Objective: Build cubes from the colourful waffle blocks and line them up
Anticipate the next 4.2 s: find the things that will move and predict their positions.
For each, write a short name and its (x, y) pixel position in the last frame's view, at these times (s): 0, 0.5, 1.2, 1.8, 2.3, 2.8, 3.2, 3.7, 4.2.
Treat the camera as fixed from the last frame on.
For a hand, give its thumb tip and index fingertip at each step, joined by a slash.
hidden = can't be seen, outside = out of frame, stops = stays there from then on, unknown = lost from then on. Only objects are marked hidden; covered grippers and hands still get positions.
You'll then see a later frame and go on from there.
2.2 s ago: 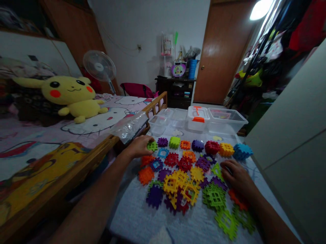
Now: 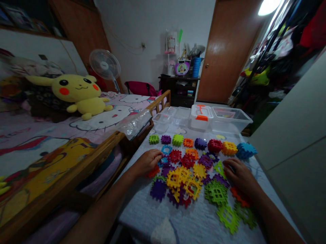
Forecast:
purple waffle block: (167, 171) (167, 171) (168, 170) (162, 168) (160, 174) (162, 161) (166, 158) (164, 150) (166, 137)
left hand: (162, 157)/(164, 159) (164, 169)/(167, 160) (166, 177)/(171, 166) (158, 170)/(160, 168) (157, 180)/(161, 170) (160, 168)/(166, 157) (165, 165)/(169, 151) (163, 155)/(168, 141) (163, 141)/(168, 132)

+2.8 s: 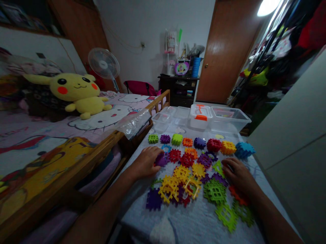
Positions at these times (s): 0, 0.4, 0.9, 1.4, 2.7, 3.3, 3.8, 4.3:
purple waffle block: (161, 160) (165, 157) (163, 149) (165, 136) stops
blue ring waffle block: (166, 148) (166, 148) (166, 148) (166, 148) hidden (170, 157) (171, 160) (171, 160)
left hand: (159, 167)/(165, 156) (164, 164)/(168, 150) (162, 154)/(167, 140) (163, 141)/(167, 132) unknown

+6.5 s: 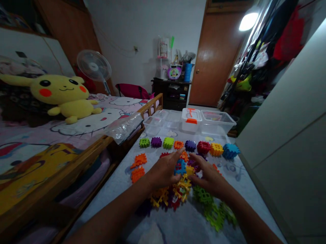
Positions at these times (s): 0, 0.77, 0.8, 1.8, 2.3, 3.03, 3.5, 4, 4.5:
blue ring waffle block: (180, 167) (178, 172) (178, 172) (176, 168) (179, 167) (232, 146) stops
blue waffle block: (180, 167) (177, 172) (177, 172) (176, 168) (178, 167) (232, 147) (231, 149) hidden hidden
purple waffle block: (193, 163) (193, 163) (193, 163) (193, 163) (193, 163) (193, 163) (193, 163) (193, 163) (200, 162)
left hand: (179, 175)/(186, 149) (177, 182)/(183, 150) (177, 182)/(182, 150) (178, 166)/(177, 162) (177, 166)/(175, 161) (143, 156)/(143, 153) (142, 156)/(142, 154) (145, 158)/(145, 156) (146, 158)/(145, 156)
right hand: (190, 174)/(188, 155) (184, 181)/(178, 164) (184, 181)/(178, 164) (176, 176)/(173, 162) (181, 173)/(177, 161) (234, 151)/(230, 142) (235, 151)/(234, 139) (201, 169)/(199, 160) (206, 169)/(202, 158)

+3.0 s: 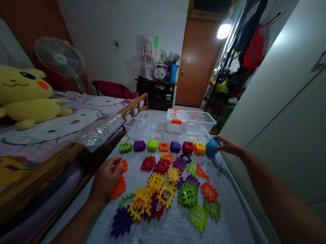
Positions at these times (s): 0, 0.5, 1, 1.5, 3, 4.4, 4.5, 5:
purple waffle block: (179, 164) (179, 164) (179, 164) (185, 162) (192, 166) stops
right hand: (215, 149)/(212, 140) (215, 148)/(215, 137) (185, 170)/(183, 161) (190, 169)/(186, 159) (196, 177)/(196, 180) (194, 170)/(193, 158) stops

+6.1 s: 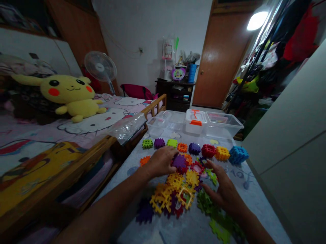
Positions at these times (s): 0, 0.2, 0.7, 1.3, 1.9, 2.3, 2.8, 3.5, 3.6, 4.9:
purple waffle block: (179, 163) (160, 142) stops
red waffle block: (181, 166) (181, 166) (181, 166) (181, 166) (181, 166) (181, 166) (181, 166) (179, 166) (180, 167) (188, 169)
left hand: (175, 168)/(179, 156) (159, 148)/(162, 140) (156, 146)/(158, 139) (159, 148)/(162, 140) (159, 163)/(162, 152) (151, 208)/(157, 187) (154, 200)/(161, 181) (156, 160)/(156, 156) (156, 161)/(156, 157) (154, 156)/(153, 154)
right hand: (204, 183)/(207, 161) (209, 179)/(208, 163) (211, 178)/(209, 165) (211, 177)/(210, 164) (215, 176)/(211, 175) (198, 182)/(198, 178) (202, 179)/(200, 176) (184, 173)/(176, 161) (185, 172)/(177, 161) (190, 168)/(186, 168)

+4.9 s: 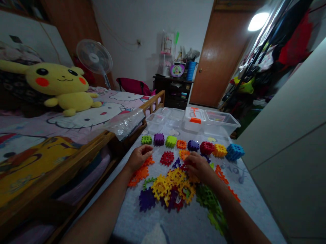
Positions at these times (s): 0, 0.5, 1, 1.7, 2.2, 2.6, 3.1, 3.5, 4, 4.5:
red waffle block: (188, 165) (195, 164) (194, 165) (196, 164) (198, 162) (212, 144) (209, 146) stops
left hand: (154, 152)/(153, 150) (154, 153)/(153, 150) (154, 153)/(153, 151) (154, 153)/(153, 151) (154, 153)/(153, 151) (154, 153)/(153, 151) (154, 153)/(153, 151) (154, 154)/(153, 151) (157, 157)/(158, 152) (166, 165)/(173, 159)
right hand: (190, 164)/(186, 164) (196, 168)/(195, 165) (196, 170)/(190, 159) (197, 170)/(193, 156) (200, 166)/(196, 152) (213, 148)/(211, 136) (207, 154)/(204, 145) (196, 166)/(191, 158) (208, 168)/(204, 164) (207, 175)/(203, 165)

